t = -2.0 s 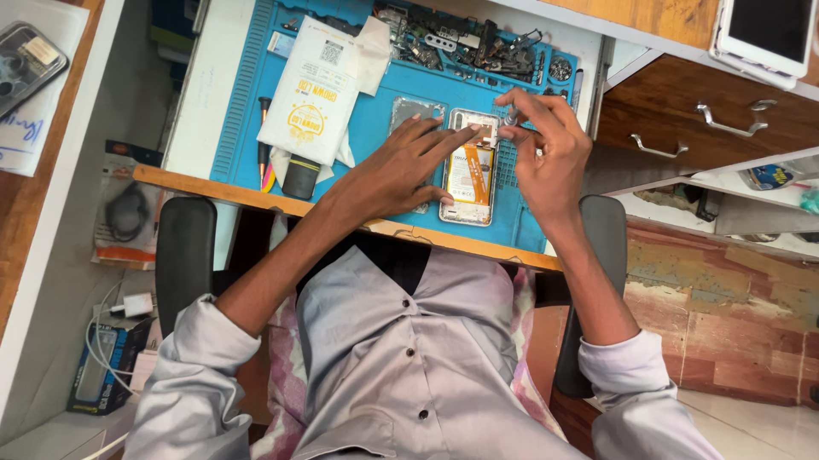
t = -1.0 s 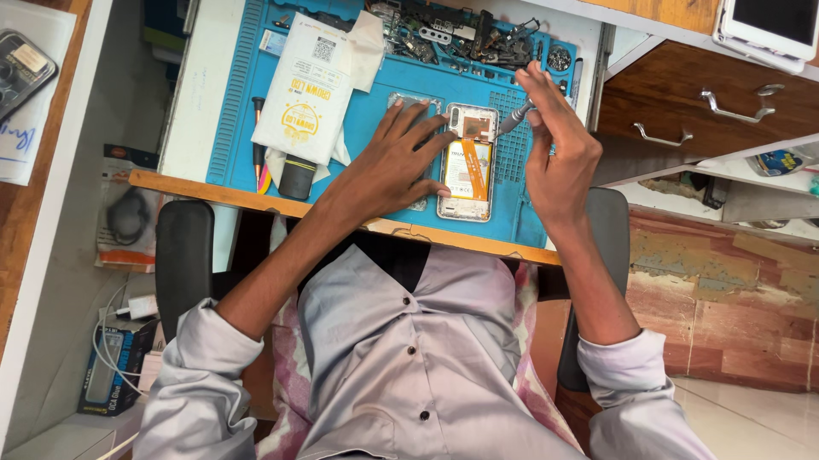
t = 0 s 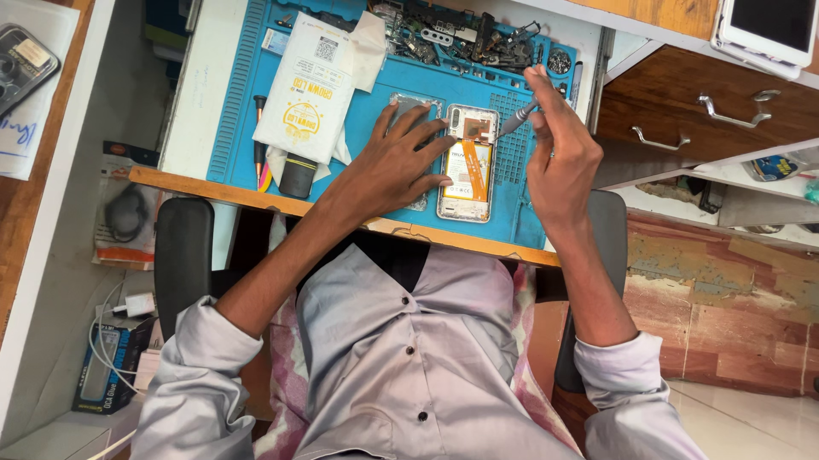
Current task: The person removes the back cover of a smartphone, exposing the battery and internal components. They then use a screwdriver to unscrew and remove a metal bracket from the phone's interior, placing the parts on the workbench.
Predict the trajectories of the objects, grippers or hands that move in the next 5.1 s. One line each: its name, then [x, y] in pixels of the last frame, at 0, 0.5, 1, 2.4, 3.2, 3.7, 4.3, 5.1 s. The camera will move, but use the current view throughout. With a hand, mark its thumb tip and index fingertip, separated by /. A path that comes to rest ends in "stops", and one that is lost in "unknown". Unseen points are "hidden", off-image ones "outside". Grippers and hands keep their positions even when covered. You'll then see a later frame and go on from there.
silver precision screwdriver: [517, 118] [524, 111] [529, 110] [488, 102] [503, 112] [489, 114] [485, 120] [493, 114]
left hand: [449, 185]/[453, 137] [431, 154]/[439, 135] [441, 163]/[443, 148] [442, 146]/[436, 136] [421, 148]/[398, 154] [415, 126]/[390, 141] [411, 112]/[396, 121] [414, 117]/[396, 126]
right hand: [540, 125]/[531, 73] [512, 121]/[531, 70] [519, 116]/[545, 63] [471, 115]/[512, 51] [484, 120]/[509, 67] [500, 120]/[483, 80] [503, 122]/[475, 84] [506, 116]/[494, 73]

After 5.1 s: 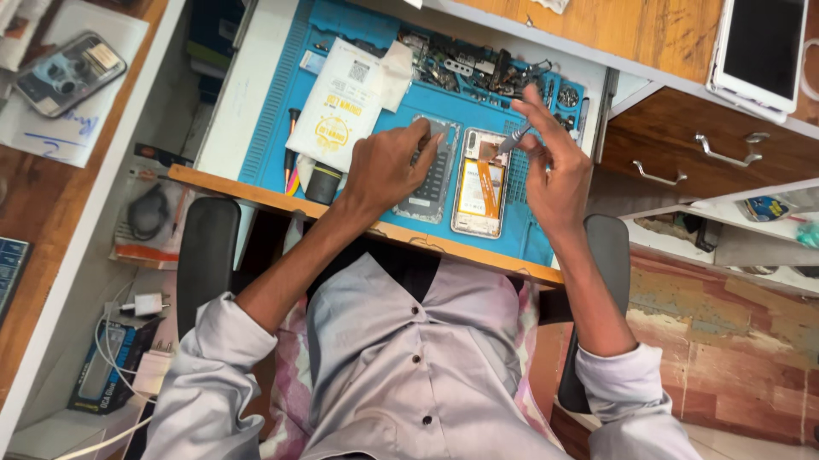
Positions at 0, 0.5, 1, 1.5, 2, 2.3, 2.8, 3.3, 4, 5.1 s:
silver precision screwdriver: [514, 138] [518, 139] [515, 141] [513, 141] [520, 130] [500, 132] [495, 131] [497, 128] [489, 129] [489, 133]
left hand: [440, 137]/[422, 144] [442, 142]/[424, 148] [442, 143]/[424, 151] [442, 142]/[424, 150] [446, 155]/[429, 159] [456, 172]/[446, 152] [455, 166]/[448, 159] [442, 159]/[422, 164] [440, 140]/[425, 149] [440, 140]/[424, 152]
right hand: [527, 141]/[519, 101] [522, 147]/[518, 104] [534, 144]/[525, 98] [538, 147]/[524, 96] [514, 140]/[530, 90] [496, 141]/[525, 86] [488, 138]/[522, 88] [496, 137]/[510, 87] [460, 133]/[465, 105] [510, 136]/[492, 85]

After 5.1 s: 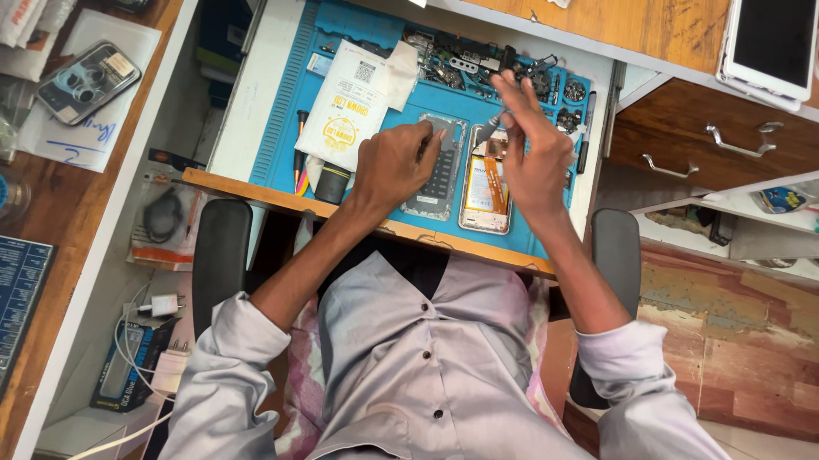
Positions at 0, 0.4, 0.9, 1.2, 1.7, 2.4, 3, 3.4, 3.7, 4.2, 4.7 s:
silver precision screwdriver: [491, 126] [490, 130] [499, 123] [495, 123] [494, 112] [563, 105] [559, 105] [552, 103] [550, 100] [536, 110] [543, 104]
left hand: [443, 134]/[427, 146] [428, 122]/[418, 127] [442, 130]/[426, 136] [448, 138]/[434, 139] [452, 149]/[439, 145] [449, 148]/[426, 163] [443, 155]/[415, 174] [442, 147]/[416, 168] [469, 198]/[477, 178] [466, 203]/[476, 181] [467, 204]/[477, 182]
right hand: [513, 129]/[494, 78] [516, 134]/[495, 87] [505, 132]/[499, 87] [500, 135]/[492, 91] [494, 131]/[496, 83] [552, 105]/[593, 60] [546, 108]/[577, 63] [543, 106]/[567, 60] [526, 110]/[548, 75] [561, 116]/[545, 66] [538, 107]/[552, 65]

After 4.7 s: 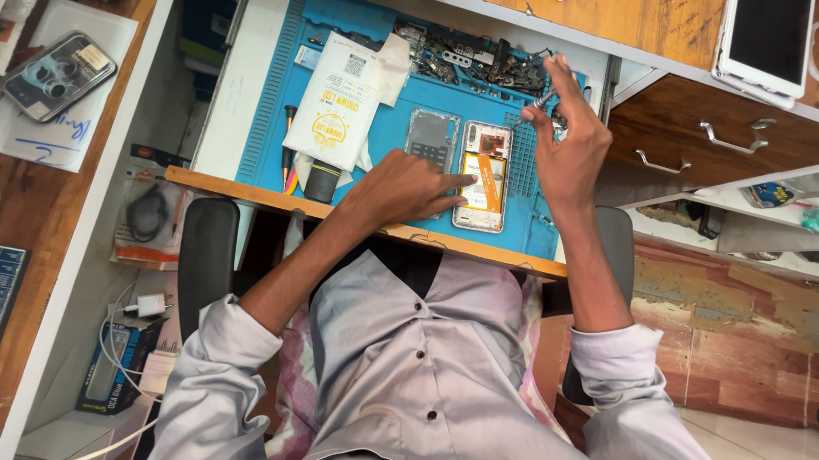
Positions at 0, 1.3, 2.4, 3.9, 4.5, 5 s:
silver precision screwdriver: [540, 101] [549, 101] [510, 115] [504, 128] [502, 128] [601, 128]
left hand: [463, 204]/[473, 180] [461, 193]/[468, 169] [437, 155]/[467, 132] [453, 160]/[461, 143] [459, 162]/[460, 145] [439, 156]/[427, 143]
right hand: [535, 103]/[549, 61] [543, 104]/[566, 57] [508, 118]/[540, 70] [471, 151]/[469, 153] [493, 142]/[488, 153] [641, 91]/[611, 81]

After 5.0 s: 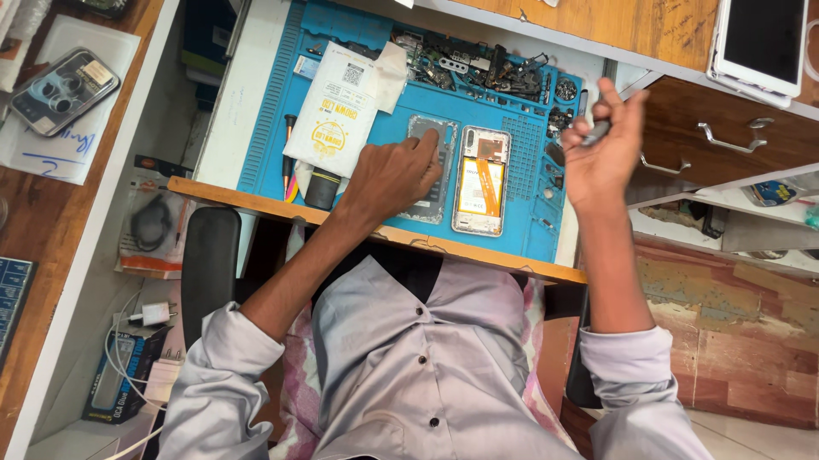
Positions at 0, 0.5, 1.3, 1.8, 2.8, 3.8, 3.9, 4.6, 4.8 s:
silver precision screwdriver: [598, 129] [545, 107] [527, 105] [519, 108] [522, 107] [522, 110] [517, 114] [525, 104] [484, 121]
right hand: [635, 92]/[606, 83] [526, 107]/[566, 66] [504, 105]/[527, 74] [526, 112]/[511, 78] [525, 112]/[524, 67] [520, 112]/[526, 71] [536, 118]/[527, 71] [518, 107]/[547, 60] [485, 127]/[512, 75]

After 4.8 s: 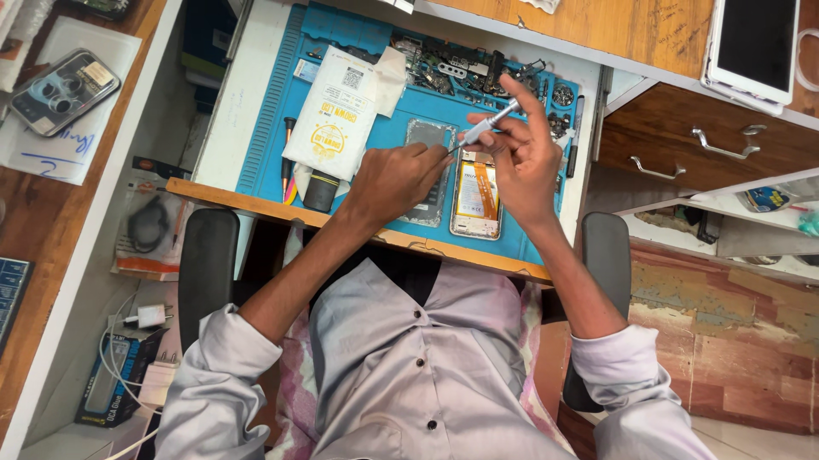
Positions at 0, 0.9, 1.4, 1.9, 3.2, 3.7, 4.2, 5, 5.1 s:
silver precision screwdriver: [485, 125] [496, 102] [482, 100] [474, 108] [476, 99] [479, 109] [483, 103] [476, 111] [470, 114]
left hand: [450, 162]/[437, 159] [436, 172]/[417, 179] [438, 175]/[413, 183] [438, 167]/[420, 174] [435, 156]/[418, 168] [436, 158]/[419, 168] [438, 158]/[419, 169] [449, 164]/[424, 157] [443, 156]/[424, 159]
right hand: [486, 131]/[512, 80] [486, 114]/[497, 70] [481, 107]/[484, 71] [484, 113]/[469, 76] [472, 108]/[473, 75] [512, 107]/[485, 65] [486, 113]/[483, 74] [465, 125]/[496, 64] [458, 130]/[488, 65]

